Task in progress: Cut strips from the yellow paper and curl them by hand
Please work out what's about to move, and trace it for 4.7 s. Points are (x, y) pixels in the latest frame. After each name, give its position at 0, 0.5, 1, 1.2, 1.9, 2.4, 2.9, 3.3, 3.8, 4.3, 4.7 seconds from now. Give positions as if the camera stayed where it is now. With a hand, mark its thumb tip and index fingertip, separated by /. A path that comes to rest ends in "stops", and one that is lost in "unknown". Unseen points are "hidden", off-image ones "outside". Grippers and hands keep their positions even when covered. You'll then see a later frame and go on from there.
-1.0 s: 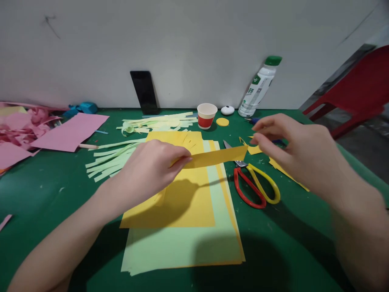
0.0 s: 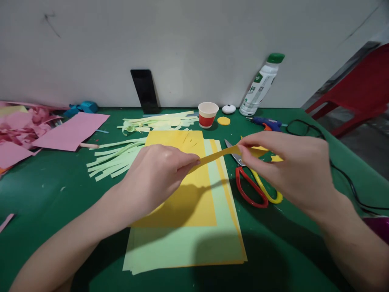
narrow yellow paper piece: (208, 159) (206, 156) (217, 175) (215, 174) (217, 146) (216, 175) (220, 166) (220, 168) (228, 164) (233, 171) (224, 171)
left hand: (197, 159)/(191, 173) (192, 159)/(189, 171) (211, 172)/(211, 179) (204, 170)/(207, 175) (203, 156)/(205, 149) (212, 172)/(212, 176) (198, 159)/(200, 163) (201, 163)/(200, 168) (181, 148)/(184, 151) (209, 171)/(203, 176) (209, 168)/(201, 177)
right hand: (248, 146)/(237, 153) (266, 124)/(254, 130) (223, 173)/(223, 183) (225, 172)/(226, 182) (243, 158)/(241, 166) (221, 171)/(223, 181) (234, 162)/(235, 169) (220, 168)/(220, 172) (234, 160)/(231, 170) (216, 164)/(211, 168) (221, 165)/(217, 170)

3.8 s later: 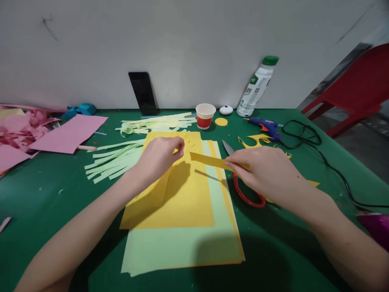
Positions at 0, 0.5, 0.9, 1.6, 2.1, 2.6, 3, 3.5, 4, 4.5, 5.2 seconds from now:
narrow yellow paper piece: (225, 165) (229, 171) (220, 172) (207, 149) (200, 135) (213, 143) (203, 172) (193, 193) (216, 167) (218, 164) (212, 176)
left hand: (179, 150)/(182, 152) (206, 171)/(200, 177) (206, 169)/(198, 177) (185, 151)/(185, 156) (173, 136)/(173, 142) (200, 152)/(197, 143) (204, 172)/(180, 182) (202, 181)/(179, 193) (212, 166)/(187, 179) (210, 164)/(210, 173) (204, 182)/(211, 182)
right hand: (231, 161)/(228, 170) (213, 165)/(207, 169) (217, 166)/(213, 171) (248, 140)/(251, 146) (253, 133)/(250, 131) (220, 144)/(218, 158) (225, 156)/(226, 154) (243, 156)/(246, 162) (224, 172)/(210, 143) (217, 166)/(214, 152) (233, 152)/(229, 153)

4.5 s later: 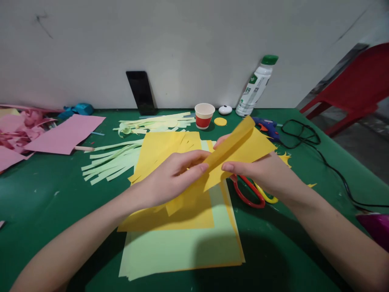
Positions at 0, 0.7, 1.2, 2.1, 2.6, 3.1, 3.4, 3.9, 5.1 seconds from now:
narrow yellow paper piece: (218, 165) (212, 177) (236, 151) (212, 166) (215, 176) (206, 163) (210, 180) (209, 176) (210, 183)
left hand: (209, 165)/(210, 174) (203, 183)/(211, 184) (191, 165)/(182, 171) (215, 176)/(217, 155) (217, 180)/(207, 188) (205, 166)/(197, 181) (212, 179)/(197, 199) (207, 181)/(189, 203) (205, 176)/(207, 183)
right hand: (217, 167)/(213, 152) (233, 153)/(229, 153) unknown

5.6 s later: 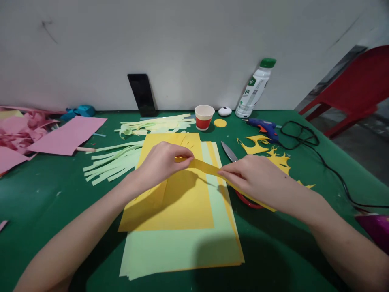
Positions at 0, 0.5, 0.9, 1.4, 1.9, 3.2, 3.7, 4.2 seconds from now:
narrow yellow paper piece: (216, 171) (214, 153) (197, 168) (193, 167) (178, 145) (168, 128) (165, 131) (180, 140)
scissors with red and yellow handles: (233, 156) (233, 156) (233, 156) (245, 171) (264, 167) (222, 198) (223, 198) (233, 200)
left hand: (190, 159)/(193, 162) (209, 177)/(211, 175) (213, 173)/(213, 179) (214, 174)/(209, 170) (192, 140)/(191, 136) (159, 102)/(176, 122) (180, 118)/(192, 138) (211, 151)/(217, 153)
right hand: (219, 172)/(241, 188) (215, 151)/(222, 164) (214, 157)/(211, 156) (247, 182)/(244, 163) (260, 162)/(260, 171) (230, 208)/(202, 194) (237, 233)/(194, 200) (238, 226)/(198, 211)

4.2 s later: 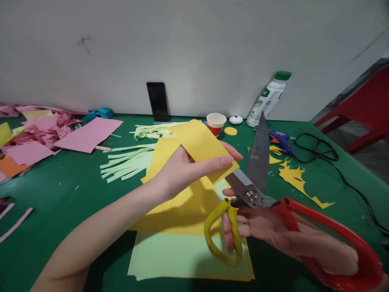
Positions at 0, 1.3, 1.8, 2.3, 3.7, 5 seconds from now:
narrow yellow paper piece: (204, 146) (219, 134) (219, 139) (227, 147) (210, 138) (235, 137)
scissors with red and yellow handles: (263, 207) (279, 212) (275, 216) hidden hidden (260, 181)
left hand: (235, 159)/(240, 161) (229, 165)/(227, 161) (233, 180)/(235, 177) (218, 146)/(210, 170) (200, 134)/(193, 155) (227, 149)/(211, 174)
right hand: (259, 235)/(216, 216) (285, 234)/(238, 198) (271, 257)/(233, 238) unknown

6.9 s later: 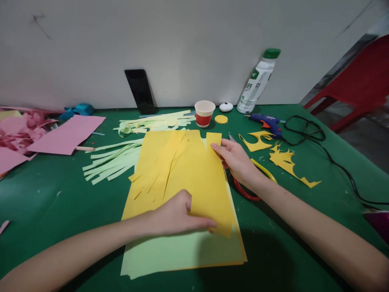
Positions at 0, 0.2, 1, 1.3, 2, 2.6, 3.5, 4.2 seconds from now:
narrow yellow paper piece: (210, 185) (206, 185) (202, 193) (207, 199) (204, 195) (204, 189) (203, 186) (205, 188)
left hand: (219, 225)/(214, 225) (211, 260)/(212, 260) (191, 175)/(182, 192) (196, 189)/(180, 206) (197, 188)/(181, 205) (196, 185)/(183, 202) (194, 181)/(183, 200) (192, 178)/(182, 197)
right hand: (210, 144)/(208, 148) (211, 142)/(209, 147) (205, 165)/(214, 177) (203, 170)/(214, 180) (205, 167)/(215, 181) (205, 167)/(216, 180) (207, 168)/(216, 180) (209, 164)/(213, 176)

